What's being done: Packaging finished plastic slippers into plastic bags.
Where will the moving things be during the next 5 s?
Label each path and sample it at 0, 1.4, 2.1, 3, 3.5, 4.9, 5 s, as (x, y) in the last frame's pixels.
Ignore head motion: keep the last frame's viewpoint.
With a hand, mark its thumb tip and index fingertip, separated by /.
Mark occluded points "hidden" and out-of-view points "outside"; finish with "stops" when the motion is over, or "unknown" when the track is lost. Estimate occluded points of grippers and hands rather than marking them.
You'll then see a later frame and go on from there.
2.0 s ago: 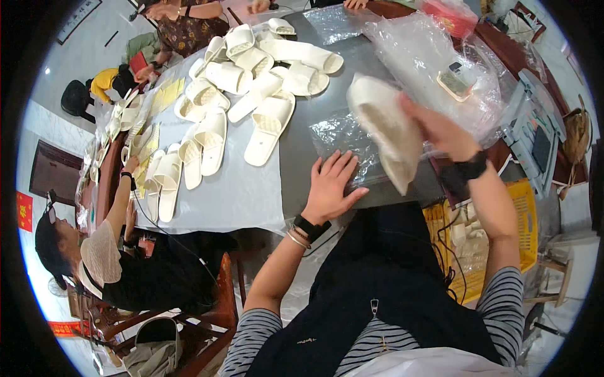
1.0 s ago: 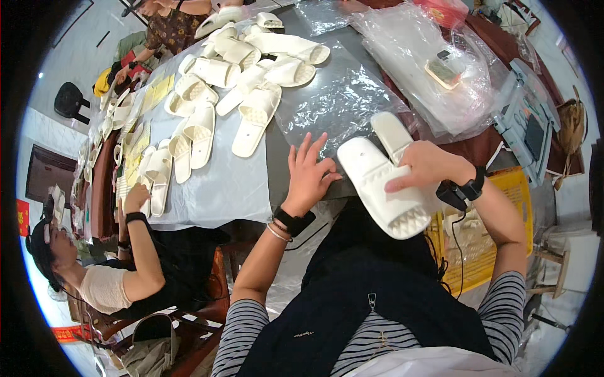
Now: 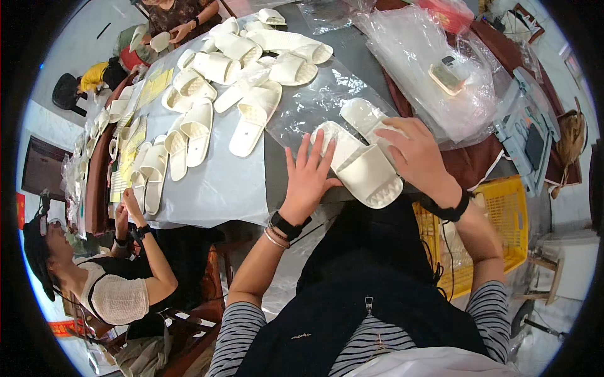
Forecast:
pair of white slippers: (366, 153) (344, 113) (357, 132) (361, 159) (381, 202) hidden hidden
clear plastic bag: (326, 111) (356, 125) (370, 143) (359, 156) (385, 205) hidden hidden
left hand: (337, 184)/(331, 142) (374, 244)/(387, 192) (362, 220)/(384, 206) (321, 195)/(325, 213) (359, 250)/(363, 257) (380, 188)/(390, 165) (380, 180)/(386, 157)
right hand: (386, 159)/(382, 144) (367, 134)/(367, 123) (391, 174)/(382, 156) (417, 162)/(420, 158) (398, 234)/(384, 217) (464, 259)/(466, 256) (468, 232)/(467, 227)

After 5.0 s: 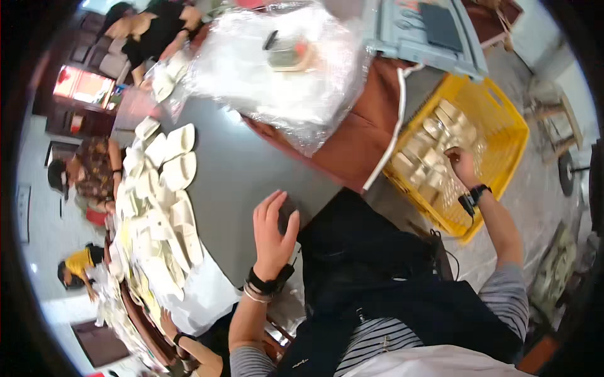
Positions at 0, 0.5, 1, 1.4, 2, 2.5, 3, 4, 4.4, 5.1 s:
pair of white slippers: (162, 245) (162, 245) (162, 245) (162, 245) (162, 245) (162, 245) (173, 238) (235, 212) (245, 216) (247, 191)
clear plastic bag: hidden hidden outside outside (165, 99) (223, 210) (186, 193) (186, 193) (186, 193) (258, 249)
small clear plastic box: (288, 54) (264, 54) (284, 48) stops
left hand: (293, 214)/(281, 192) (274, 74)/(266, 89) (277, 91)/(276, 94) (278, 90)/(278, 93) (184, 144)/(185, 132) (232, 236)/(206, 226) (184, 233)/(161, 230) (240, 203)/(237, 198) (242, 222)/(225, 208) (293, 248)/(278, 243)
right hand: (455, 156)/(450, 152) (289, 61)/(276, 25) (295, 62)/(294, 27) (349, 2)/outside (259, 83)/(235, 87) (295, 175)/(260, 190) (328, 172)/(283, 179) (291, 161)/(280, 151) (305, 183)/(275, 155) (301, 159)/(286, 145)

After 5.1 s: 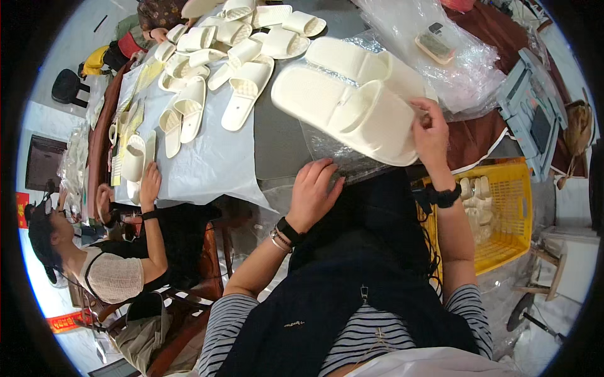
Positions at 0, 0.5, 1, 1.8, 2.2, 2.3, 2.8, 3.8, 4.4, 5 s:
pair of white slippers: (354, 102) (420, 158) (417, 177) (380, 133) (381, 133) (381, 131) (378, 131) (374, 127) (360, 117) (359, 118)
clear plastic bag: (340, 153) (343, 101) (351, 91) (313, 101) (300, 96) (299, 93) (305, 99) (335, 101) (372, 116) (375, 124)
left hand: (341, 180)/(336, 165) (323, 168)/(326, 160) (321, 165)/(332, 142) (342, 183)/(359, 158) (359, 152)/(366, 134) (362, 144)/(368, 126) (376, 132)/(375, 118) (385, 164)/(416, 127) (411, 197)/(442, 168) (372, 199)/(371, 193)
right hand: (413, 118)/(413, 100) (467, 171)/(471, 166) (458, 201)/(462, 193) (417, 167)/(419, 157) (419, 163)/(422, 153) (418, 160)/(422, 151) (418, 156)/(419, 148) (414, 166)/(417, 156) (412, 163)/(408, 152) (452, 149)/(449, 138)

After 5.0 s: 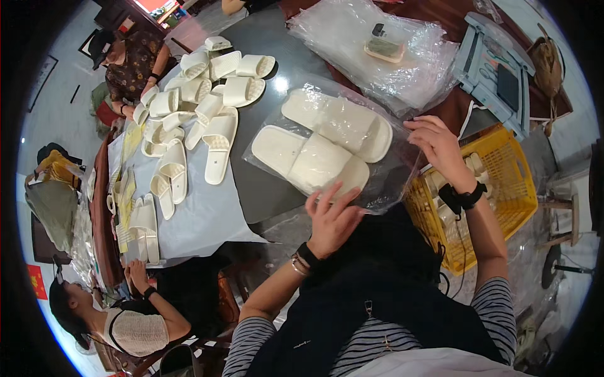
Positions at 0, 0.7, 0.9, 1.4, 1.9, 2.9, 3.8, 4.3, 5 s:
pair of white slippers: (323, 143) (308, 161) (324, 169) (333, 163) (474, 201) (483, 182) hidden hidden hidden
clear plastic bag: (335, 146) (309, 159) (328, 169) (346, 168) (466, 208) (483, 188) hidden hidden hidden
clear plastic bag: hidden hidden hidden hidden hidden hidden (349, 49) (311, 69) (294, 154)
small clear plastic box: (384, 46) (384, 46) (384, 46) (384, 46) (384, 46) (384, 46) (386, 47) (409, 48) (382, 45)
left hand: (356, 215)/(353, 210) (280, 221)/(283, 233) (291, 223)/(284, 226) (330, 270)/(330, 237) (375, 219)/(374, 174) (351, 205)/(354, 173) (350, 59)/(347, 59) (308, 103)/(301, 85) (257, 173)/(247, 160)
right hand: (420, 142)/(413, 134) (383, 191)/(384, 188) (389, 178)/(395, 183) (394, 236)/(377, 208) (468, 231)/(464, 223) (468, 184)/(467, 182) (388, 51)/(394, 26) (409, 53)/(416, 31) (330, 146)/(314, 125)

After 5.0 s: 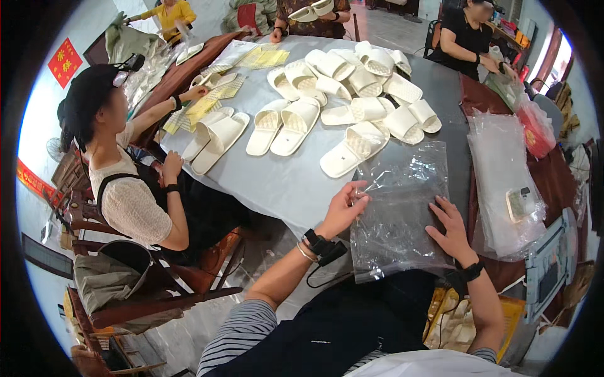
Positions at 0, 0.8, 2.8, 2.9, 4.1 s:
pair of white slippers: (356, 132) (356, 132) (356, 132) (356, 132) (377, 140)
clear plastic bag: (400, 212) (401, 219) (430, 203) (430, 204) (433, 211)
left hand: (366, 201)/(365, 182) (303, 62)/(237, 38) (390, 241)/(401, 229) (391, 241)/(402, 228) (368, 125)/(367, 124)
right hand: (428, 230)/(432, 206) (431, 241)/(437, 217) (438, 269)/(457, 237) (431, 271)/(447, 239) (436, 273)/(451, 242)

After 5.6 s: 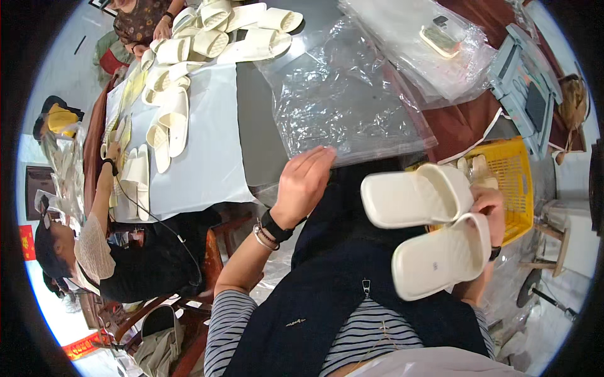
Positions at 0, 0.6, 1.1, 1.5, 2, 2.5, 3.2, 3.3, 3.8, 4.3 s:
pair of white slippers: (429, 226) (415, 157) (370, 138) (344, 112) (345, 115) (345, 115) (329, 112) (340, 119) (386, 181) (539, 199)
clear plastic bag: (344, 99) (335, 91) (328, 137) (355, 120) (365, 132) (343, 129) (342, 132) (348, 132) (382, 187) (534, 199)
left hand: (327, 165)/(336, 152) (342, 153)/(349, 142) (417, 200)/(423, 193) (419, 221)/(427, 205) (268, 101)/(244, 92) (252, 146)/(239, 140) (339, 200)/(347, 190) (339, 203)/(350, 198) (422, 229)/(436, 216) (332, 163)/(347, 137)
right hand: (465, 211)/(467, 205) (442, 180)/(444, 167) (403, 172)/(402, 158) (374, 138)/(368, 115) (394, 180)/(390, 169) (439, 170)/(431, 160) (421, 121)/(419, 109) (435, 125)/(430, 113) (457, 194)/(438, 172) (539, 242)/(548, 234)

